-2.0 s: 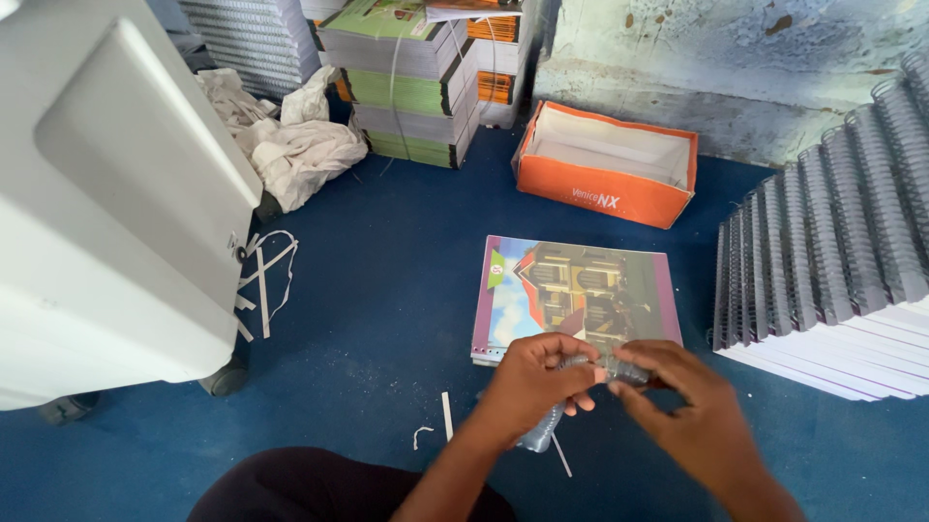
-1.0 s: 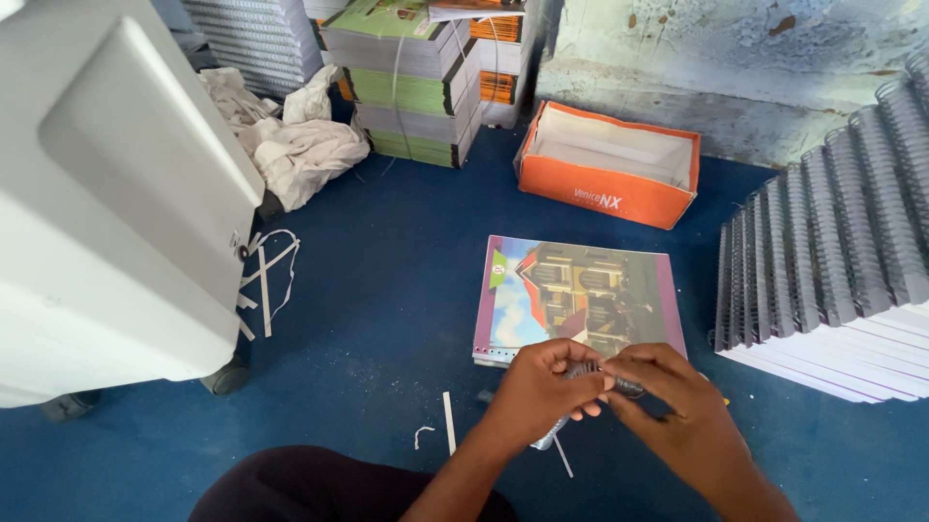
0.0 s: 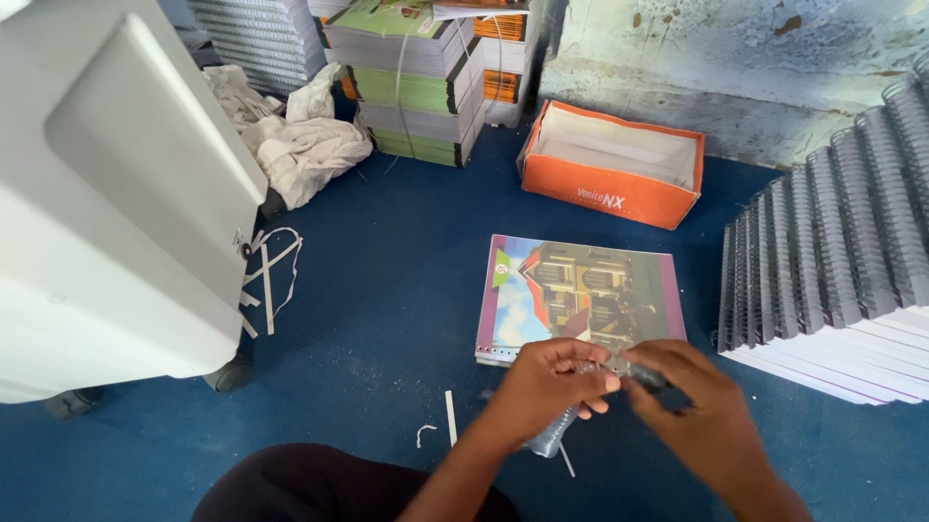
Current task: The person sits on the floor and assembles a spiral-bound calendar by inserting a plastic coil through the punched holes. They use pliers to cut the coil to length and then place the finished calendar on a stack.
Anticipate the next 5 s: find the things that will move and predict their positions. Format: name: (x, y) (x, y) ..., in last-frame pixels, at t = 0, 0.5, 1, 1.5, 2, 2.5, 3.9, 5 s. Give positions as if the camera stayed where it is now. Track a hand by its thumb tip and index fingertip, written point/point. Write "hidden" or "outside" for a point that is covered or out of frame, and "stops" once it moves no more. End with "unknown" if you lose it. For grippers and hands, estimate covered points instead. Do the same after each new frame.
clear plastic spiral coil: (584, 370) (583, 371) (584, 363) (582, 368) (584, 373) (584, 365) (551, 373) (550, 373)
yellow and black cutting pliers: (731, 412) (731, 412) (731, 412) (731, 412) (731, 412) hidden (717, 422) (667, 382)
left hand: (611, 382)/(609, 362) (610, 379)/(607, 363) (599, 370)/(602, 355) (611, 388)/(609, 361) (613, 384)/(607, 352) (603, 378)/(606, 354) (558, 328)/(566, 332) (554, 330)/(560, 329)
right hand: (631, 393)/(630, 357) (615, 405)/(609, 360) (625, 394)/(625, 353) (627, 391)/(627, 352) (609, 407)/(603, 361) (624, 393)/(623, 357) (703, 437)/(723, 438) (682, 368)/(660, 404)

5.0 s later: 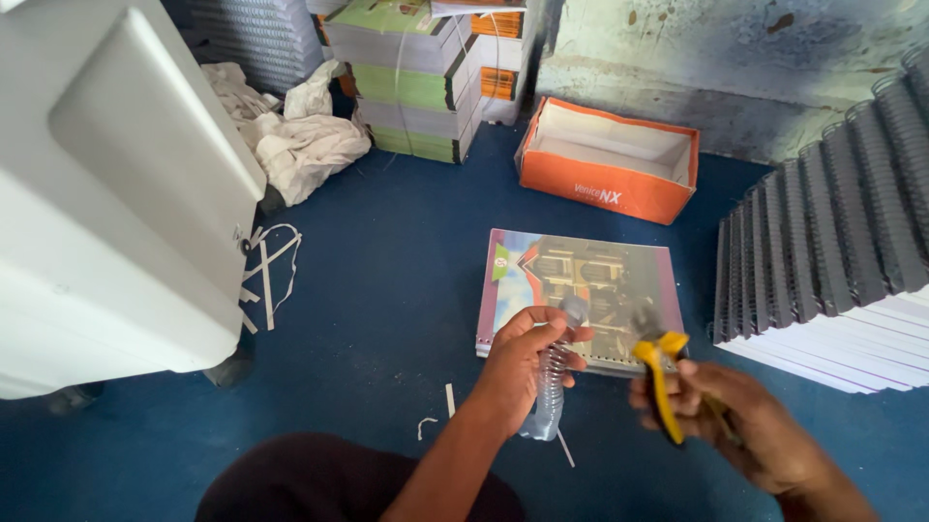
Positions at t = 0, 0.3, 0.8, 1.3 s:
yellow and black cutting pliers: (666, 370) (615, 394) (617, 395) (605, 400)
right hand: (681, 358)/(659, 394) (631, 376)/(600, 400) (636, 379)/(605, 405) (596, 394)/(582, 414)

